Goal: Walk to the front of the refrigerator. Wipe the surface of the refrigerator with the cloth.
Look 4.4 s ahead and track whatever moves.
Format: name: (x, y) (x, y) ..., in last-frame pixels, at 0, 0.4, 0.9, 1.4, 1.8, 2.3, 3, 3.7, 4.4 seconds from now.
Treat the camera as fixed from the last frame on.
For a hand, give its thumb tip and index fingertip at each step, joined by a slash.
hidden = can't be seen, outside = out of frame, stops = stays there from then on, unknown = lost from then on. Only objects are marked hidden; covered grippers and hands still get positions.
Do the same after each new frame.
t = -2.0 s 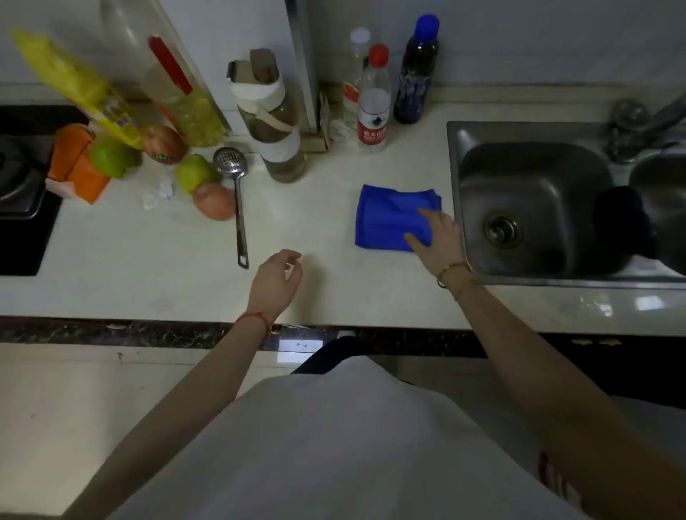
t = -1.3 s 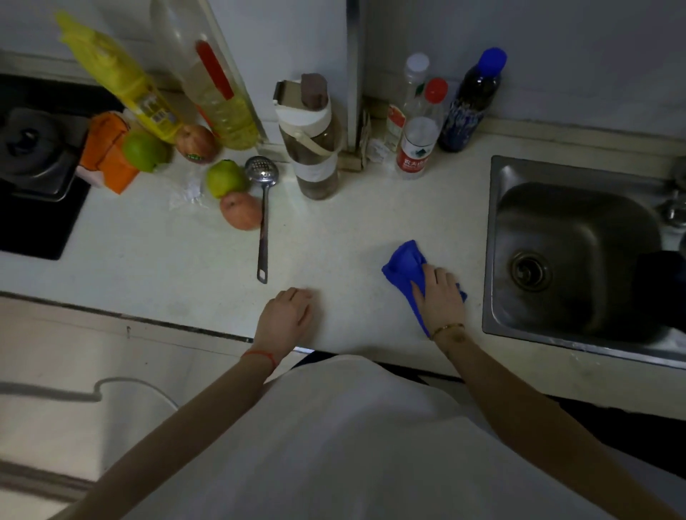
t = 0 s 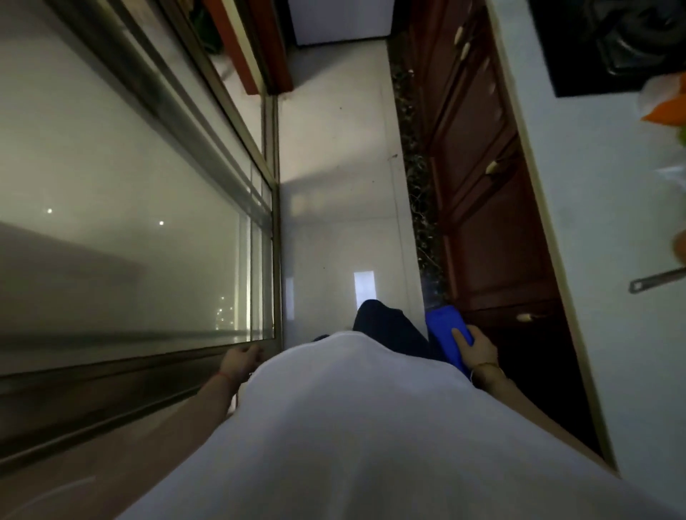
blue cloth: (448, 335) (450, 224) (419, 84) outside outside outside outside outside outside
right hand: (455, 332)/(461, 333) (454, 228)/(465, 235) (425, 82)/(434, 93) outside outside outside outside outside outside

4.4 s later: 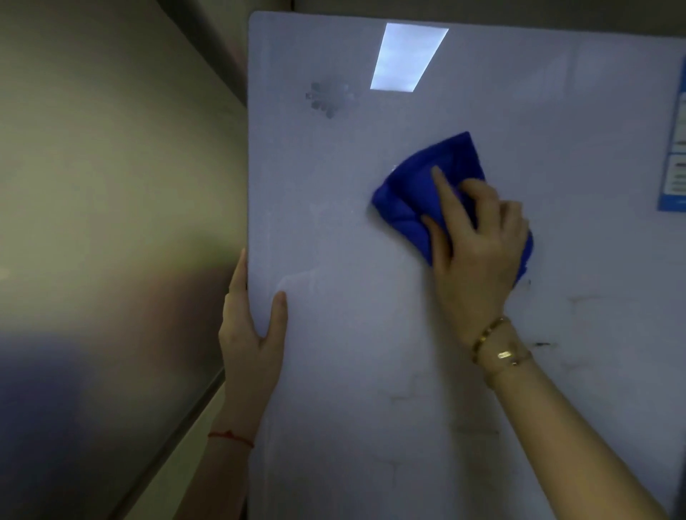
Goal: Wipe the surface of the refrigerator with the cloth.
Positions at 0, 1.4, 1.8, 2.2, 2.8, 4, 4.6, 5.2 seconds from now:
blue cloth: (448, 204) (467, 276) (464, 300) (409, 455) (430, 339) (516, 287) (529, 392) (542, 424)
left hand: (281, 293)/(245, 253) (286, 345)/(236, 310) (291, 339)/(236, 308) (288, 351)/(234, 316) (287, 351)/(236, 315) (372, 341)/(348, 298) (381, 339)/(361, 302) (383, 340)/(361, 304)
right hand: (437, 204)/(449, 170) (461, 280)/(468, 250) (460, 307)/(457, 279) (418, 447)/(384, 434) (431, 342)/(418, 320) (501, 293)/(514, 261) (534, 389)/(519, 370) (554, 422)/(528, 406)

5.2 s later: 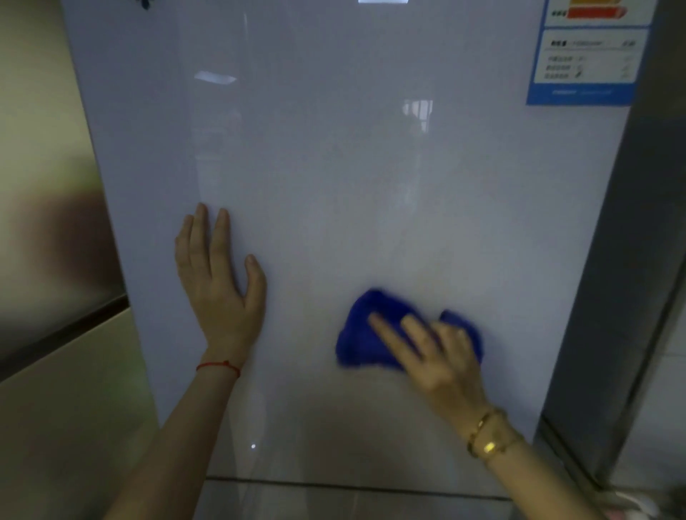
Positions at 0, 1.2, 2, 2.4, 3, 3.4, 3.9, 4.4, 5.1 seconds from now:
blue cloth: (399, 332) (379, 325) (440, 235) (349, 313) (338, 361) (377, 485) (295, 497) outside outside
left hand: (244, 252)/(215, 215) (242, 253)/(214, 215) (244, 251)/(216, 214) (243, 252)/(215, 214) (224, 308)/(206, 271) (204, 481)/(206, 445) outside/(202, 510) outside outside
right hand: (416, 332)/(383, 314) (391, 327)/(360, 308) (451, 244)/(441, 209) (365, 310)/(332, 291) (357, 358)/(323, 338) (375, 486)/(381, 453) (297, 491)/(279, 490) outside outside

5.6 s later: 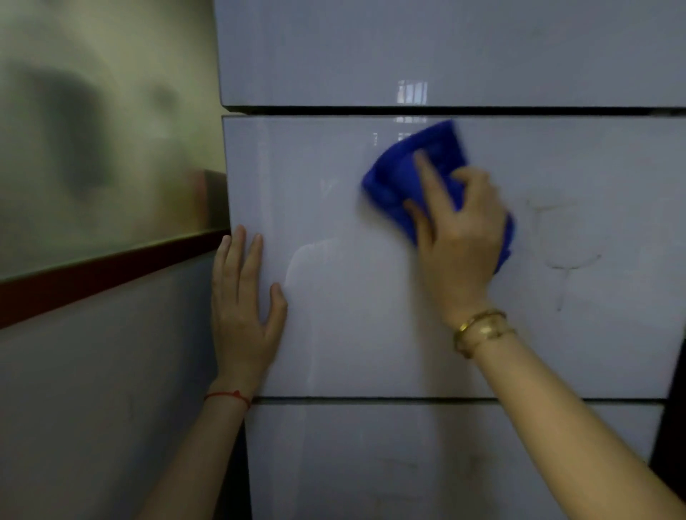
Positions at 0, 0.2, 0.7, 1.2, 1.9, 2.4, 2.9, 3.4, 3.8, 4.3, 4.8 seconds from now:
blue cloth: (433, 193) (398, 343) (416, 309) (448, 320) (549, 192) (425, 159) (422, 157) (489, 184) (565, 241) (603, 197) (509, 190)
right hand: (422, 190)/(431, 153) (406, 335)/(374, 320) (426, 309)/(405, 285) (451, 322)/(444, 292) (540, 187)/(564, 155) (415, 153)/(421, 116) (418, 153)/(420, 116) (484, 185)/(494, 148) (560, 246)/(580, 212) (595, 185)/(625, 153) (499, 188)/(513, 152)

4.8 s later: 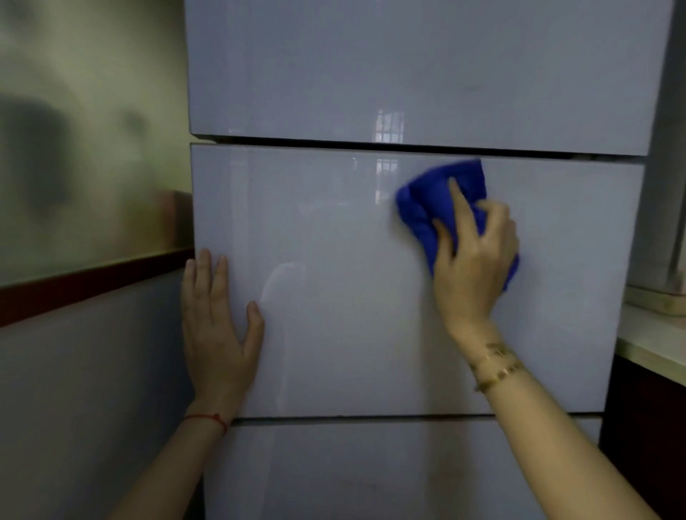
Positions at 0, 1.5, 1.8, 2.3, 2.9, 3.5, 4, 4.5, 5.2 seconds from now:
blue cloth: (454, 219) (362, 455) outside outside outside outside outside outside (352, 485)
left hand: (246, 300)/(213, 260) (257, 502)/(240, 466) (253, 513)/(232, 483) (253, 515)/(227, 485) outside/(215, 500) stops
right hand: (446, 217)/(456, 185) (371, 451)/(350, 439) outside outside outside outside outside outside (353, 486)/(352, 473)

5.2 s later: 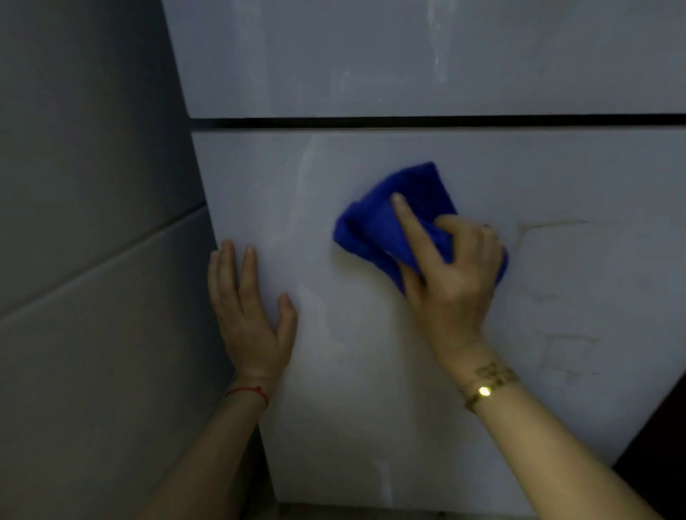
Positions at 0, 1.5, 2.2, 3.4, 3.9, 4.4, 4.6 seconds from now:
blue cloth: (412, 229) (487, 304) (579, 330) hidden (548, 367) (604, 365) (510, 388)
left hand: (277, 286)/(241, 248) (348, 258)/(317, 212) (349, 256)/(314, 213) unknown
right hand: (411, 241)/(414, 203) (477, 315)/(499, 280) (571, 328)/(616, 309) unknown

